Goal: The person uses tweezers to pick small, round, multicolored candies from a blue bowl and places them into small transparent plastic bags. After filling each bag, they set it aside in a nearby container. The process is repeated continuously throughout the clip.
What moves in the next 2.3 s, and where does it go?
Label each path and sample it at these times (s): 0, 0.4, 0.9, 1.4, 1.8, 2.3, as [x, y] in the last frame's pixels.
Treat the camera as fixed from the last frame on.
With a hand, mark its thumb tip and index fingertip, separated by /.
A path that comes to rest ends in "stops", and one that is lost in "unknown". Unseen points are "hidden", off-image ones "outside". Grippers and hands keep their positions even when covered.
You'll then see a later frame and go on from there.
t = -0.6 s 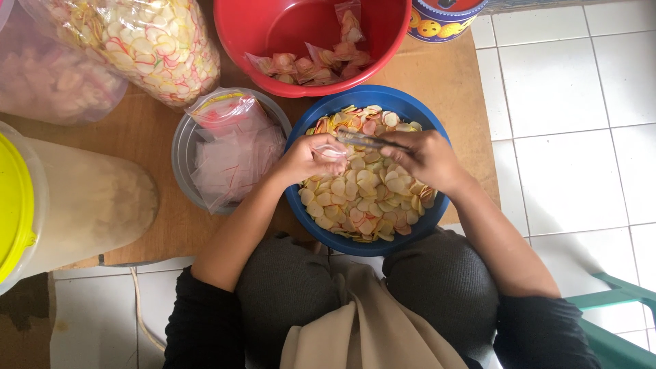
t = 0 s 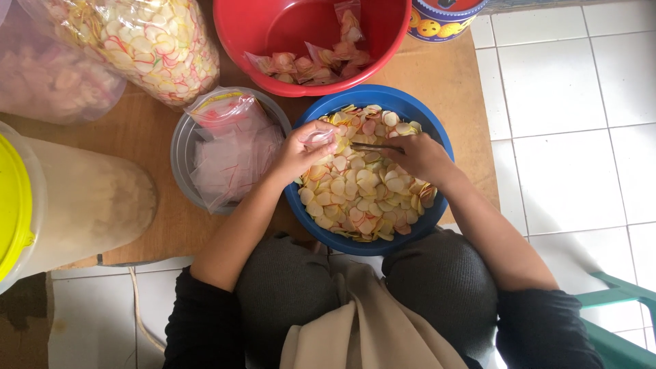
metal tweezers: [381, 148] [379, 147] [379, 145] [373, 156] [369, 154] [384, 134]
right hand: [383, 150]/[381, 146] [378, 151]/[376, 147] [383, 146]/[381, 143] [383, 154]/[380, 160] [378, 152]/[374, 156] [394, 140]/[386, 135]

